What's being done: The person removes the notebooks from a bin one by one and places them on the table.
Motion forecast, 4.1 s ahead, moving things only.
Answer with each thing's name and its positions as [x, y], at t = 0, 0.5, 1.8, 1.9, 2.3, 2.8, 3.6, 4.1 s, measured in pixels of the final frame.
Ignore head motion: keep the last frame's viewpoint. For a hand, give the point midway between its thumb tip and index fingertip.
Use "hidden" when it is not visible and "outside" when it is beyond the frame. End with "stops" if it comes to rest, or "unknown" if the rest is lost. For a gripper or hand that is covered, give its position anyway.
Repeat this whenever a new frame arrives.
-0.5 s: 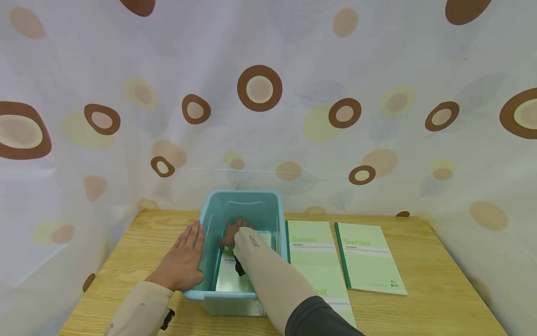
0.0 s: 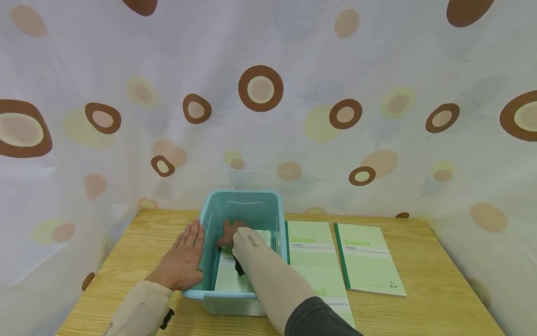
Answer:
light green notebook: [240, 266] [240, 264] [244, 243] [245, 234] [263, 196] [337, 215] [396, 305] hidden
right hand: [230, 231] [228, 230] [229, 199] [230, 192] [256, 150] [325, 166] [362, 253] unknown

